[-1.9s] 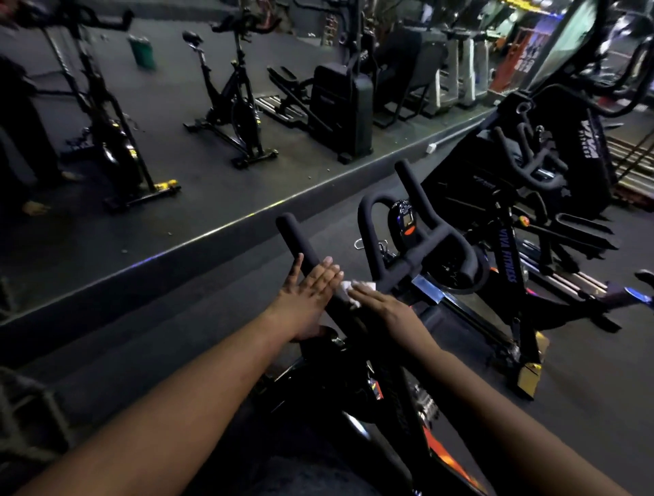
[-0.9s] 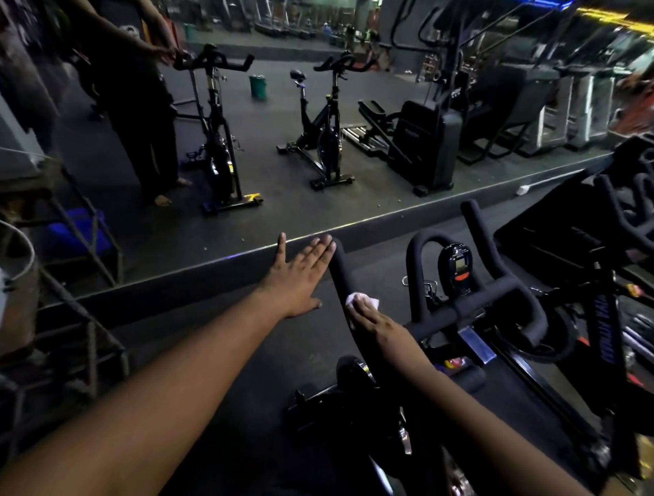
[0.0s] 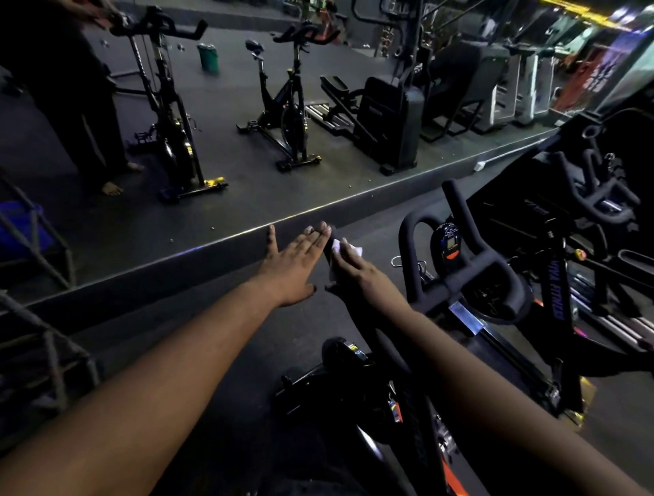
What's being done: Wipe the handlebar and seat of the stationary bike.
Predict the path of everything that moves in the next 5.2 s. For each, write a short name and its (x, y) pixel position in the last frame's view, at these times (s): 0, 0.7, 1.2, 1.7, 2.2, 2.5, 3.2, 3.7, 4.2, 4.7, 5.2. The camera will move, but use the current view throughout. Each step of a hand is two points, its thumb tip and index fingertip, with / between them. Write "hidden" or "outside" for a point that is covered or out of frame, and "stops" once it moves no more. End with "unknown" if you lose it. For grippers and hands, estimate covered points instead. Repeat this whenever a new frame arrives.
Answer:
white wet wipe: (345, 251) (356, 247) (367, 299) (370, 302) (434, 359) (442, 361) (468, 310) (467, 310) (433, 293) (436, 299) (447, 259)
left hand: (318, 284)/(324, 224) (323, 290)/(324, 229) (321, 289)/(324, 228) (329, 291)/(325, 229) (382, 369)/(393, 301) (441, 379)/(397, 300) (448, 343)/(424, 281) (445, 338)/(422, 278) (426, 333)/(414, 275) (423, 339)/(411, 278) (435, 314)/(412, 258)
right hand: (333, 287)/(335, 250) (359, 274)/(344, 252) (372, 328)/(354, 317) (368, 319)/(361, 299) (443, 392)/(421, 367) (435, 403)/(427, 367) (485, 329)/(462, 301) (479, 334)/(457, 310) (432, 322)/(419, 298) (445, 316)/(431, 294) (448, 291)/(444, 261)

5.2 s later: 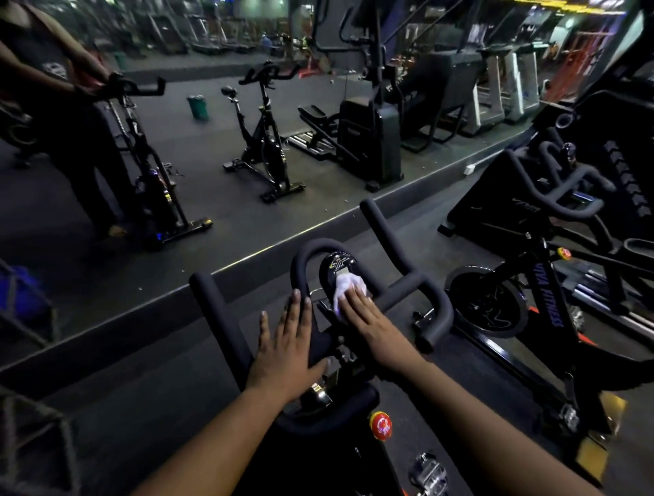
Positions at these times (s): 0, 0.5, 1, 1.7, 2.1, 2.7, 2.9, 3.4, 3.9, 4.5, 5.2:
white wet wipe: (347, 290) (345, 258) (344, 252) (361, 288) (344, 281) (330, 263) (344, 276) (356, 286) (344, 324) (376, 289) (382, 259)
left hand: (333, 356)/(300, 296) (331, 358)/(301, 297) (331, 358)/(299, 297) (332, 359)/(301, 296) (326, 363)/(301, 298) (329, 357)/(301, 299) (331, 358)/(300, 296) (332, 355)/(299, 297) (321, 370)/(299, 310) (344, 343)/(318, 290) (345, 339)/(312, 304)
right hand: (351, 326)/(344, 293) (333, 293)/(348, 253) (326, 291)/(346, 246) (341, 336)/(356, 293) (318, 345)/(334, 284) (327, 305)/(317, 277) (347, 314)/(339, 287) (353, 326)/(351, 288) (358, 356)/(339, 337) (402, 299)/(380, 286) (398, 283)/(388, 267)

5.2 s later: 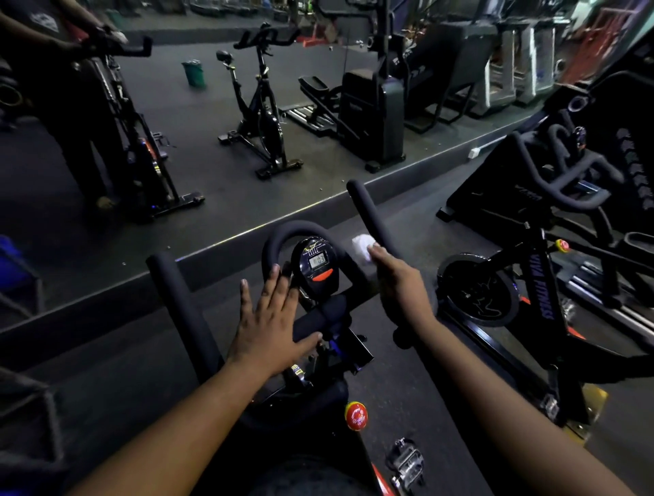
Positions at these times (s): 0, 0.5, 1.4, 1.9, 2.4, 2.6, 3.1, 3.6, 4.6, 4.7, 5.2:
white wet wipe: (364, 246) (348, 253) (340, 244) (292, 225) (355, 270) (331, 207) (264, 255) (305, 328) (388, 260) (392, 260) (400, 322)
left hand: (318, 331)/(286, 291) (318, 331)/(281, 284) (318, 334)/(283, 284) (320, 335)/(281, 275) (319, 336)/(281, 280) (321, 334)/(279, 268) (296, 356)/(240, 292) (295, 360)/(278, 301) (385, 293)/(382, 252) (381, 296)/(380, 258) (381, 299)/(379, 262)
right hand: (378, 273)/(370, 255) (353, 262)/(343, 251) (341, 268)/(336, 249) (318, 236)/(296, 218) (379, 279)/(352, 271) (352, 227)/(341, 200) (268, 283)/(267, 267) (329, 341)/(312, 332) (408, 276)/(383, 260) (414, 286)/(399, 262) (426, 340)/(404, 320)

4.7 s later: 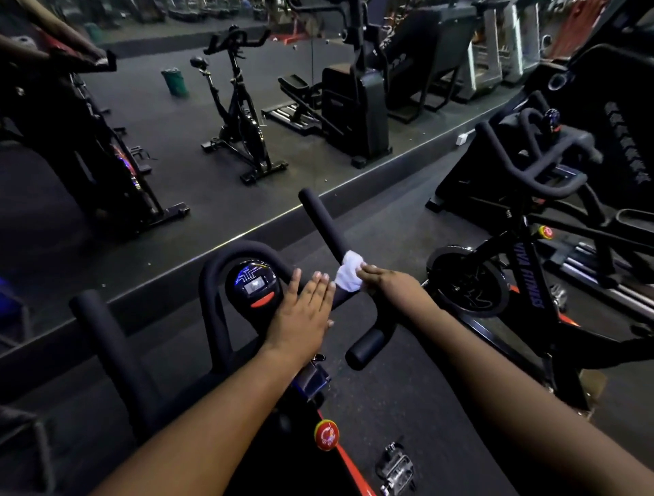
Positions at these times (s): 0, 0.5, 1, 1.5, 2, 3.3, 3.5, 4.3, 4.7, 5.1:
white wet wipe: (349, 271) (353, 341) (337, 360) (357, 246) (304, 206) (356, 257) (364, 265) (346, 254) (329, 228) (354, 275)
left hand: (334, 313)/(330, 274) (336, 316)/(331, 277) (333, 317)/(331, 278) (349, 305)/(339, 259) (354, 297)/(340, 256) (357, 303)/(340, 255) (358, 301)/(342, 250) (353, 302)/(328, 259) stops
right hand: (374, 297)/(358, 273) (379, 359)/(357, 339) (371, 374)/(339, 355) (369, 269)/(366, 244) (319, 213)/(305, 191) (362, 281)/(355, 255) (370, 278)/(368, 267) (370, 275)/(350, 269) (340, 227)/(343, 230) (371, 294)/(357, 267)

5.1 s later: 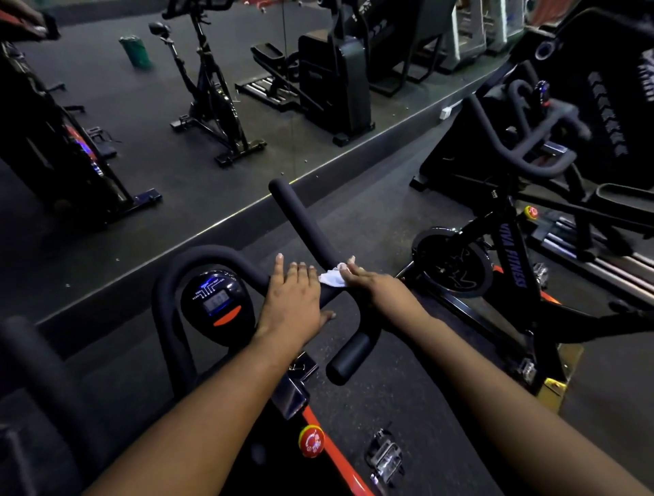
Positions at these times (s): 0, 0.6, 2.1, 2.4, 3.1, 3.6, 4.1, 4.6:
white wet wipe: (334, 276) (343, 280) outside outside hidden hidden hidden hidden
left hand: (335, 306)/(308, 260) (327, 314)/(324, 265) outside outside unknown
right hand: (354, 296)/(338, 267) (363, 312)/(346, 274) outside outside unknown

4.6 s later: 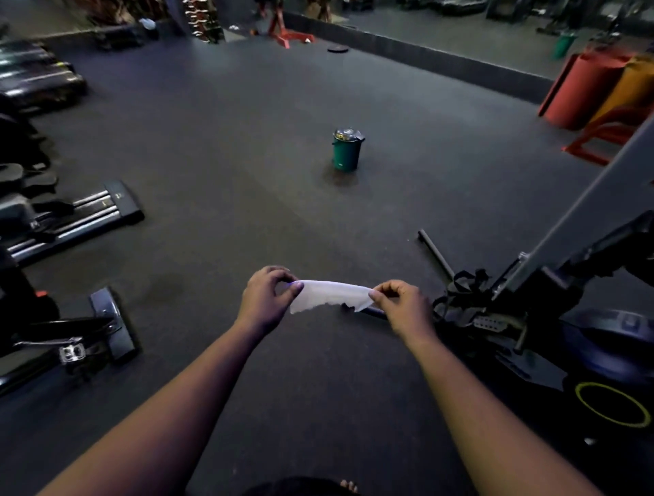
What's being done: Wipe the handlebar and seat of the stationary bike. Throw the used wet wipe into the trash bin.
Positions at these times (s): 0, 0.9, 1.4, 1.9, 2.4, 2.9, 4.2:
white wet wipe: (331, 296) (252, 203) (230, 144) (211, 118) (200, 99) (236, 81) (294, 60)
left hand: (300, 284)/(294, 287) (228, 184)/(253, 199) (222, 140)/(225, 135) (195, 114)/(208, 107) (189, 93)/(200, 100) (225, 71)/(233, 79) (292, 60)/(292, 62)
right hand: (369, 295)/(373, 298) (253, 193)/(254, 197) (240, 145)/(233, 138) (224, 110)/(220, 108) (204, 97)/(206, 95) (242, 85)/(245, 80) (295, 63)/(296, 63)

